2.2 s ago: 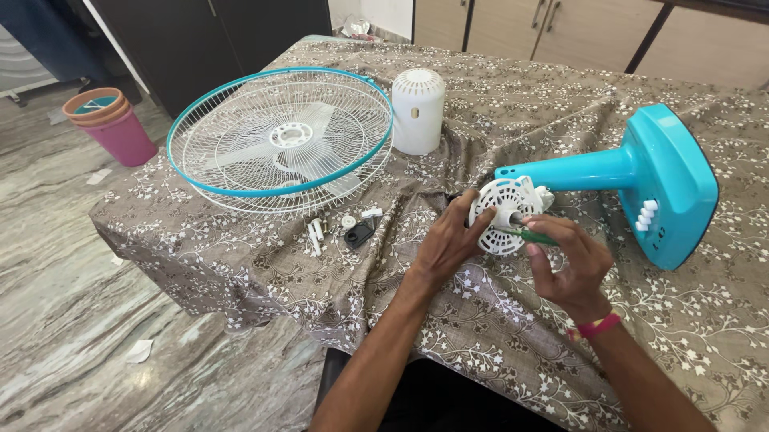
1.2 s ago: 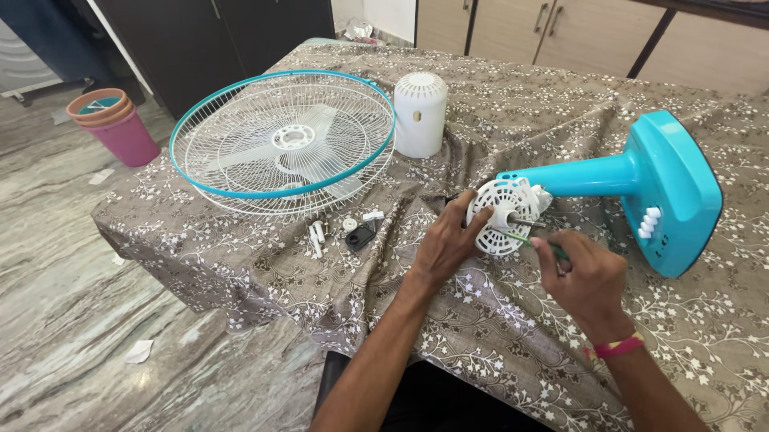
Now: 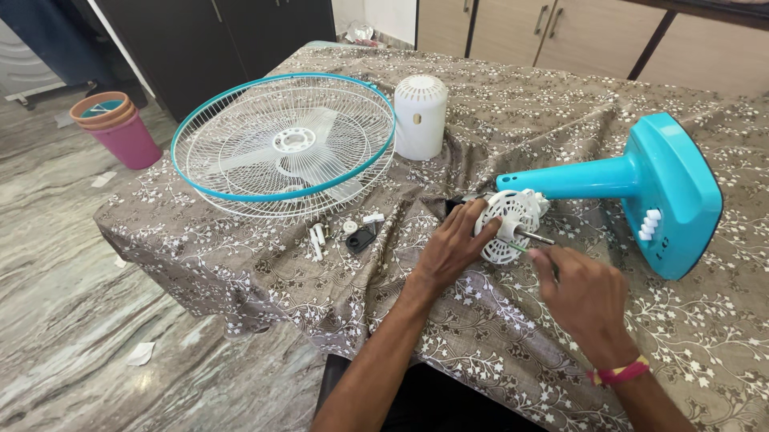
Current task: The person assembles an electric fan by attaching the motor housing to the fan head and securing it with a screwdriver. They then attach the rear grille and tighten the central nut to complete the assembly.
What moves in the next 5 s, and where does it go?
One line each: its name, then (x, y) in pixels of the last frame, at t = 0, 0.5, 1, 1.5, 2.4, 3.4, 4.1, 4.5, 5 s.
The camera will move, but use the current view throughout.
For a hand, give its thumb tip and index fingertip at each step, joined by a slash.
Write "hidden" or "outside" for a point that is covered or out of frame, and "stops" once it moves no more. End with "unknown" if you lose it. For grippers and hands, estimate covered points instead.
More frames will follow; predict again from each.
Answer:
fan motor with white slotted cover: (506, 224) (506, 227) (508, 227) (504, 226) (502, 221) (491, 208) (472, 197) (465, 202) (462, 205)
green-handled screwdriver: (532, 253) (528, 255) (533, 262) (526, 260) (581, 239) (527, 220) (524, 211) (512, 217) (510, 218)
left hand: (488, 244)/(498, 218) (487, 230)/(497, 221) (491, 233)/(500, 223) (493, 237)/(496, 220) (487, 256)/(489, 205) (485, 234)/(460, 186) (452, 225)/(440, 168) (480, 238)/(442, 181) (470, 223)/(437, 187)
right hand: (535, 255)/(541, 253) (529, 255)/(536, 256) (530, 268)/(535, 260) (523, 258)/(530, 259) (589, 230)/(570, 245) (520, 209)/(508, 206) (501, 212)/(496, 221) (495, 215)/(491, 233) (493, 214)/(493, 244)

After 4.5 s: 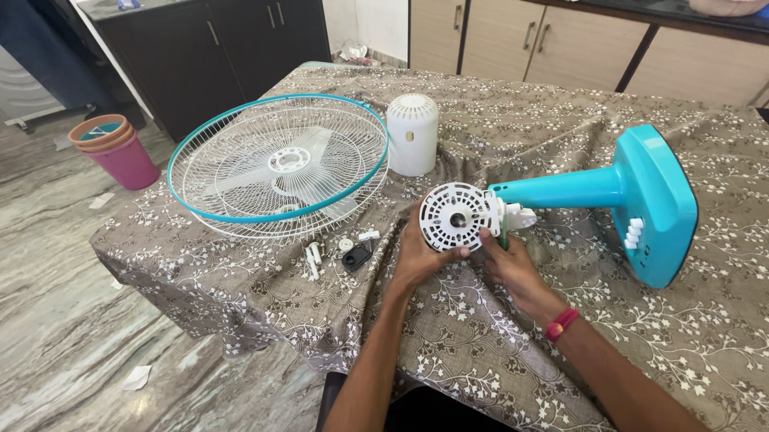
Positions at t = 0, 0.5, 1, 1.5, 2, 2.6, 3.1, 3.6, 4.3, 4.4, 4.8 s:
left hand: (471, 255)/(433, 198) (461, 240)/(429, 204) (458, 237)/(428, 203) (458, 240)/(431, 202) (458, 237)/(429, 205) (459, 235)/(419, 185) (456, 236)/(422, 188) (456, 233)/(426, 196) (456, 232)/(426, 194) (458, 232)/(425, 198) (464, 238)/(424, 204)

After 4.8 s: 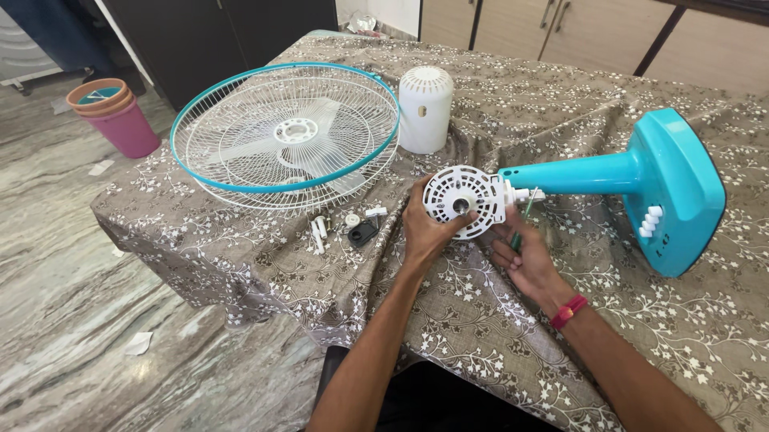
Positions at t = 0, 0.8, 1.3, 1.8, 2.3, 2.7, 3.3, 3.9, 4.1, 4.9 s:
green-handled screwdriver: (521, 224) (531, 217) (532, 218) (530, 219) (530, 216) (529, 220) (532, 217) (531, 221) (533, 219) (540, 218)
left hand: (477, 216)/(436, 179) (408, 232)/(396, 205) (339, 238)/(341, 232) (377, 226)/(381, 221) (480, 237)/(488, 226) (488, 216)/(490, 200) (475, 223)/(485, 194) (483, 214)/(468, 190) (487, 215)/(446, 185) (472, 234)/(452, 201)
right hand: (511, 210)/(491, 218) (490, 211)/(490, 216) (490, 213)/(488, 219) (490, 213)/(489, 219) (488, 211)/(494, 219) (492, 215)/(492, 221) (499, 209)/(493, 220) (499, 210)/(499, 229) (501, 209)/(497, 228) (509, 205)/(494, 221)

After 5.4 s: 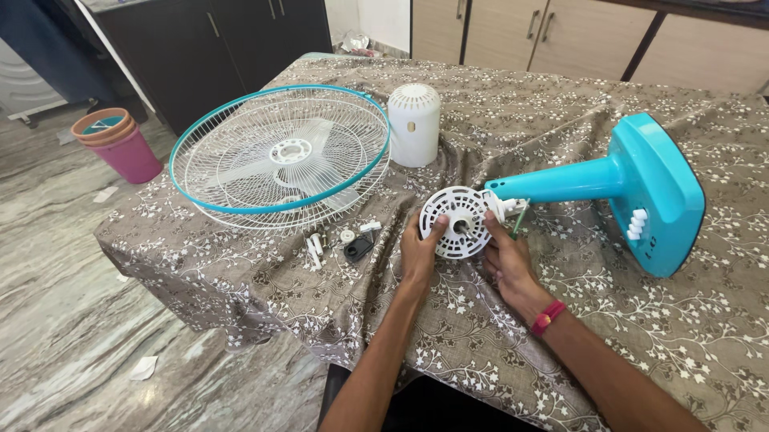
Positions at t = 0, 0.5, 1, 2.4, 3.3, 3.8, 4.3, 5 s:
fan motor with white slotted cover: (457, 222) (452, 207) (450, 211) stops
green-handled screwdriver: (518, 223) (509, 225) (477, 221) (489, 216) (483, 217) stops
left hand: (446, 219)/(429, 213) (436, 202)/(426, 206) stops
right hand: (490, 217)/(478, 232) (487, 224)/(492, 209) (465, 220)/(471, 208) (478, 222)/(489, 215) (486, 226)/(496, 224) (493, 219)/(493, 218) (493, 217)/(496, 231) (487, 220)/(495, 220)

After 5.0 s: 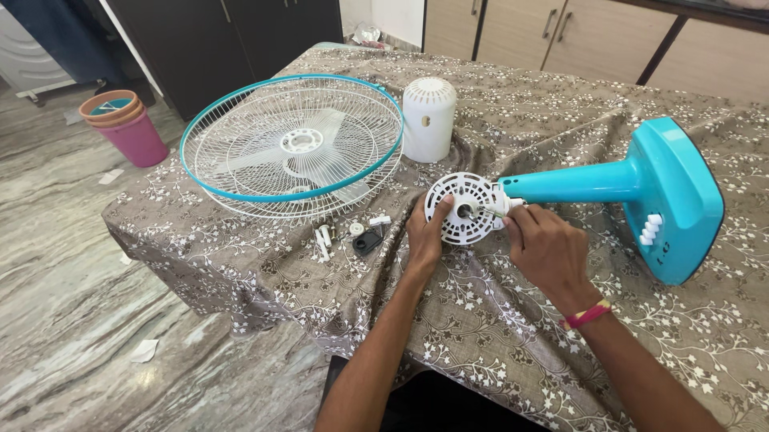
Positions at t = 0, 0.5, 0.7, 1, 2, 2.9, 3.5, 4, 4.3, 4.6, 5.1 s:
fan motor with white slotted cover: (461, 209) (463, 208) (463, 209) (463, 210) (463, 210) (477, 218) stops
green-handled screwdriver: (500, 215) (501, 217) (502, 219) (512, 229) (499, 225) (536, 233) (532, 236) (529, 236) stops
left hand: (446, 199)/(436, 196) (446, 199)/(438, 197) (448, 199)/(438, 195) (447, 200)/(436, 196) (447, 200)/(435, 195) (469, 210)/(444, 205) (474, 213)/(445, 205) stops
right hand: (505, 219)/(513, 219) (509, 217)/(506, 232) (509, 216)/(508, 235) (490, 230)/(503, 219) (493, 227)/(494, 206) (531, 235)/(532, 227) (526, 237)/(529, 230) (529, 242)/(521, 228) (530, 241)/(531, 219) (528, 237)/(529, 228) (525, 241)/(529, 225)

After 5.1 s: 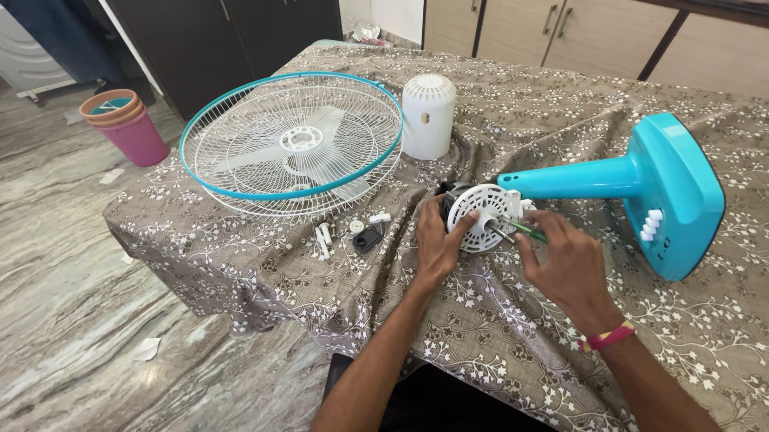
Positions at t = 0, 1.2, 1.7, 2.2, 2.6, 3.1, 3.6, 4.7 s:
green-handled screwdriver: (525, 229) (533, 204) (542, 215) (539, 220) (517, 226) (520, 220) (509, 208) (509, 198)
left hand: (476, 213)/(443, 200) (468, 214)/(448, 199) (483, 225)/(456, 190) (474, 216)/(443, 188) (465, 207)/(442, 195) stops
right hand: (525, 237)/(528, 222) (523, 228)/(512, 203) (512, 241)/(517, 215) (504, 230)/(524, 200) (497, 235)/(500, 217) (500, 218)/(506, 206) (486, 211)/(492, 199) (477, 210)/(494, 187)

